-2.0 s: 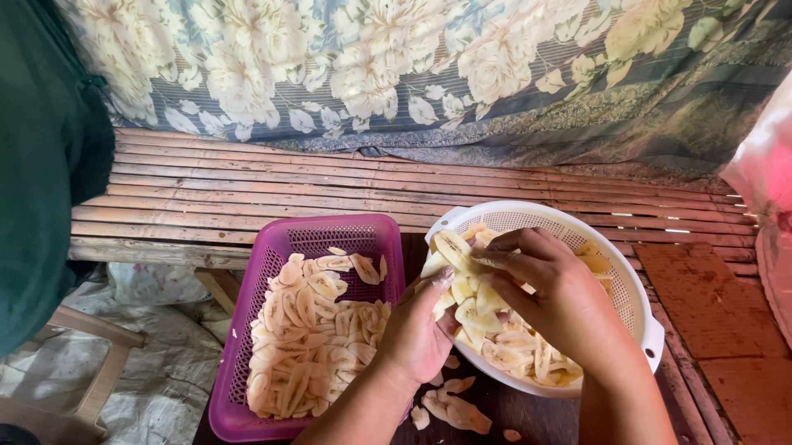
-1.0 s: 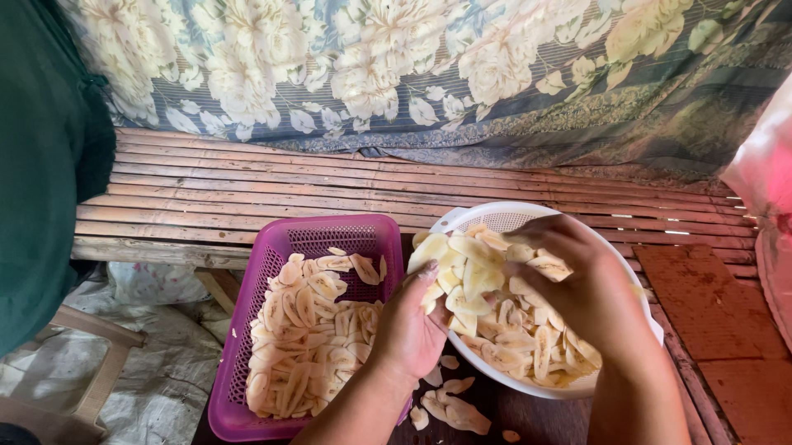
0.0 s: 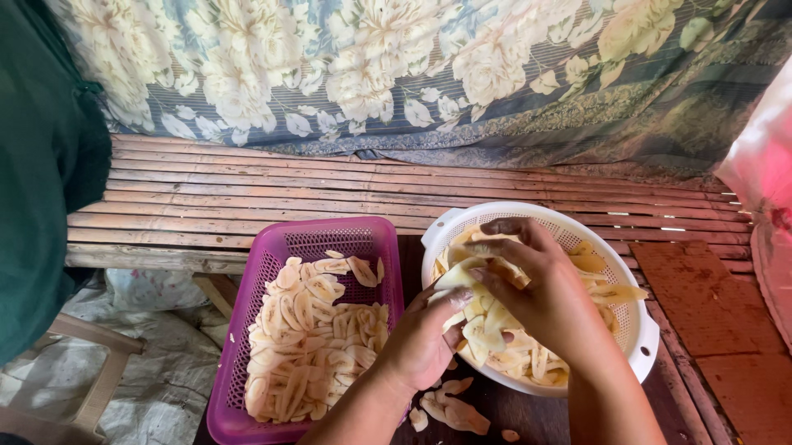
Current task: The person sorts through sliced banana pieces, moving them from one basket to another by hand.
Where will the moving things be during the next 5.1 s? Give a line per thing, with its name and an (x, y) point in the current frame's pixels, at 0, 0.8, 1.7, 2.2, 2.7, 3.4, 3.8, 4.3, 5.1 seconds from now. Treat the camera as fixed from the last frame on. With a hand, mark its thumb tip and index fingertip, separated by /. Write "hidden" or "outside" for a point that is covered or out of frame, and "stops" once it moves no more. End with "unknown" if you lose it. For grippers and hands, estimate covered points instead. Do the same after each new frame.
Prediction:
handful of banana slices: (478, 309) (485, 309) (483, 322) (446, 271) (463, 285) (498, 331) (488, 311) stops
left hand: (463, 291)/(487, 274) (457, 288)/(488, 269) (464, 294)/(486, 282) (417, 260)/(438, 242) (439, 276)/(459, 251) (483, 315)/(505, 296) (463, 292)/(494, 271) (454, 287)/(487, 263) (463, 288)/(489, 271)
right hand: (482, 275)/(477, 248) (496, 292)/(493, 261) (482, 285)/(478, 261) (487, 309)/(475, 289) (493, 258)/(498, 239) (493, 274)/(486, 282) (582, 219)/(592, 218) (508, 268)/(506, 257) (499, 276)/(501, 266)

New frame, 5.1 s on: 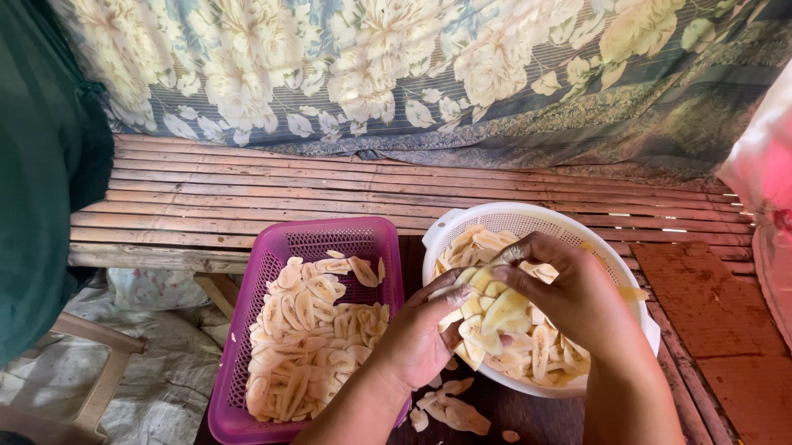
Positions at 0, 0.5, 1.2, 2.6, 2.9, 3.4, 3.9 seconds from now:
handful of banana slices: (488, 311) (487, 316) (481, 307) (491, 312) (497, 325) stops
left hand: (462, 289)/(489, 271) (476, 295)/(490, 284) (454, 279)/(479, 268) (473, 298)/(488, 262) (478, 303)/(494, 276) (477, 299)/(504, 279) (480, 303)/(496, 284)
right hand: (499, 276)/(500, 267) (522, 249)/(521, 249) (518, 277)/(519, 248) (556, 226)/(552, 228) (496, 259)/(491, 262) (572, 222)/(575, 208) (499, 269)/(497, 256)

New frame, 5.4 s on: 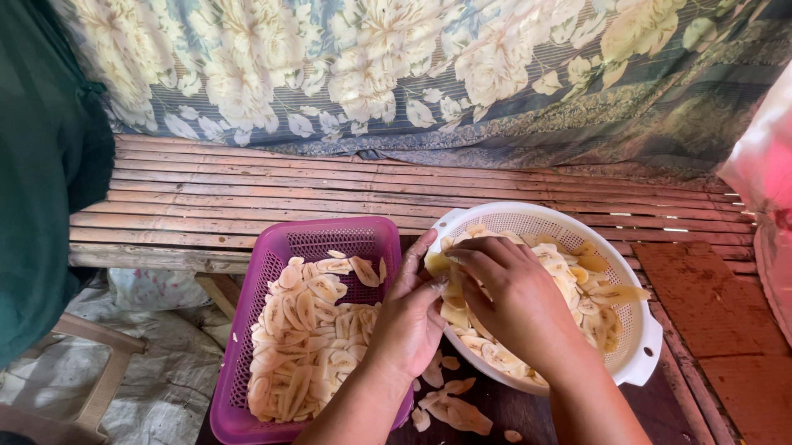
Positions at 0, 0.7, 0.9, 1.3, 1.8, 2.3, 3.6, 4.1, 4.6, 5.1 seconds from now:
handful of banana slices: (445, 278) (460, 283) (458, 284) (463, 282) (459, 281) (457, 287) (415, 251) (425, 249) (450, 271) (458, 272)
left hand: (442, 280)/(435, 233) (456, 291)/(449, 239) (451, 286)/(446, 240) (456, 293)/(454, 243) (454, 283)/(453, 247) (454, 277)/(456, 253) (403, 264)/(388, 223) (413, 269)/(399, 219) (429, 270)/(436, 230) (442, 281)/(446, 238)
right hand: (463, 283)/(453, 254) (486, 275)/(479, 254) (489, 294)/(470, 263) (502, 253)/(495, 248) (527, 232)/(535, 217) (475, 289)/(477, 261) (446, 311)/(449, 289) (531, 241)/(532, 216) (476, 287)/(465, 263) (515, 254)/(518, 227)

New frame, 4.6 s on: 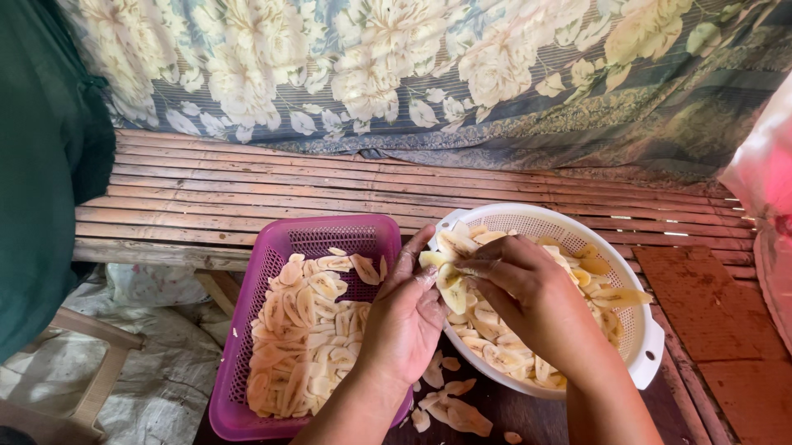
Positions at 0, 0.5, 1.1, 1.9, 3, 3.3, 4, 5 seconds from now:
handful of banana slices: (449, 269) (457, 271) (469, 290) (451, 286) (464, 304) (450, 288) hidden hidden
left hand: (428, 269)/(435, 228) (441, 280)/(445, 237) (452, 285)/(465, 264) (446, 281)/(457, 261) (468, 294)/(447, 235) (446, 273)/(443, 232) (396, 206)/(394, 169) (371, 336)/(378, 293)
right hand: (475, 285)/(464, 262) (515, 253)/(517, 226) (501, 268)/(499, 255) (484, 267)/(485, 264) (473, 283)/(474, 275) (526, 250)/(536, 244) (514, 260)/(519, 246) (524, 246)/(532, 226)

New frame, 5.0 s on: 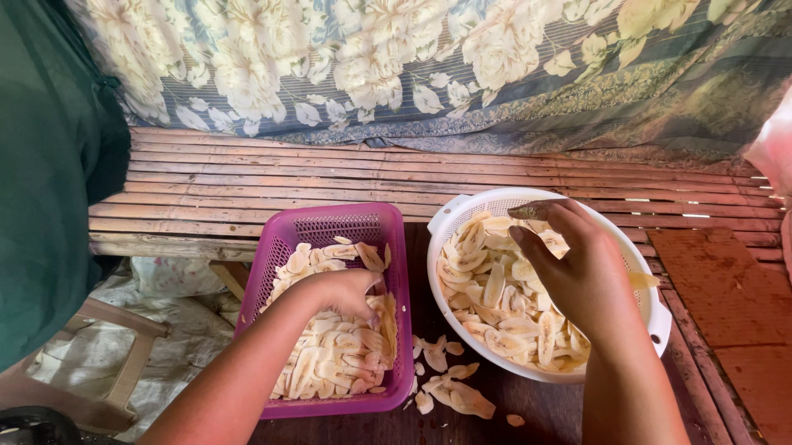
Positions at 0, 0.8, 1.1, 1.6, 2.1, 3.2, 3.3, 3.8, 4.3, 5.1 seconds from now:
clump of banana slices: (369, 321) (370, 311) (341, 270) (381, 229) (380, 236) (398, 245) (397, 245) (401, 245) (383, 237) (427, 261)
left hand: (371, 325)/(380, 283) (375, 327)/(378, 316) (344, 264)/(332, 243) (363, 221)/(377, 203) (354, 228)/(366, 207) (378, 241)/(402, 226) (376, 242)/(398, 225) (375, 239)/(398, 227) (355, 231)/(376, 211) (407, 247)/(420, 233)
right hand: (516, 233)/(526, 213) (512, 236)/(522, 214) (487, 250)/(491, 231) (437, 290)/(438, 255) (452, 286)/(443, 280) (443, 290)/(445, 268) (442, 294)/(445, 272) (441, 297)/(443, 276) (503, 280)/(509, 271) (490, 251)/(493, 236)

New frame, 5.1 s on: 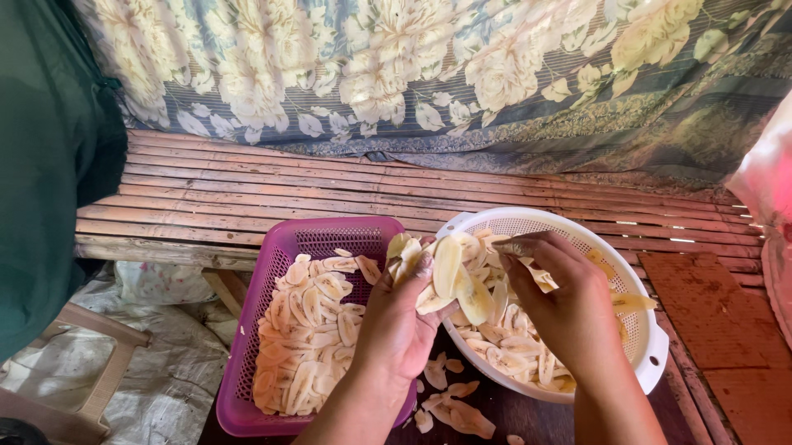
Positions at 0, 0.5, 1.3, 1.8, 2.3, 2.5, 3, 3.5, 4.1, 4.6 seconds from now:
clump of banana slices: (442, 274) (458, 282) (451, 285) (456, 294) (464, 305) (474, 323) (469, 310) (454, 285) (458, 291) (469, 316)
left hand: (423, 260)/(434, 247) (440, 266)/(451, 256) (428, 255)/(450, 252) (443, 263)/(460, 261) (450, 274)/(467, 273) (474, 300)/(483, 287) (460, 285)/(468, 274) (429, 269)/(452, 252) (442, 273)/(466, 256) (460, 283)/(475, 279)
right hand: (506, 267)/(509, 252) (511, 264)/(514, 261) (517, 250)/(516, 254) (535, 248)/(555, 214) (526, 249)/(535, 221) (474, 288)/(469, 257) (501, 269)/(493, 266) (536, 264)/(530, 243) (477, 405)/(468, 382) (477, 279)/(479, 258)

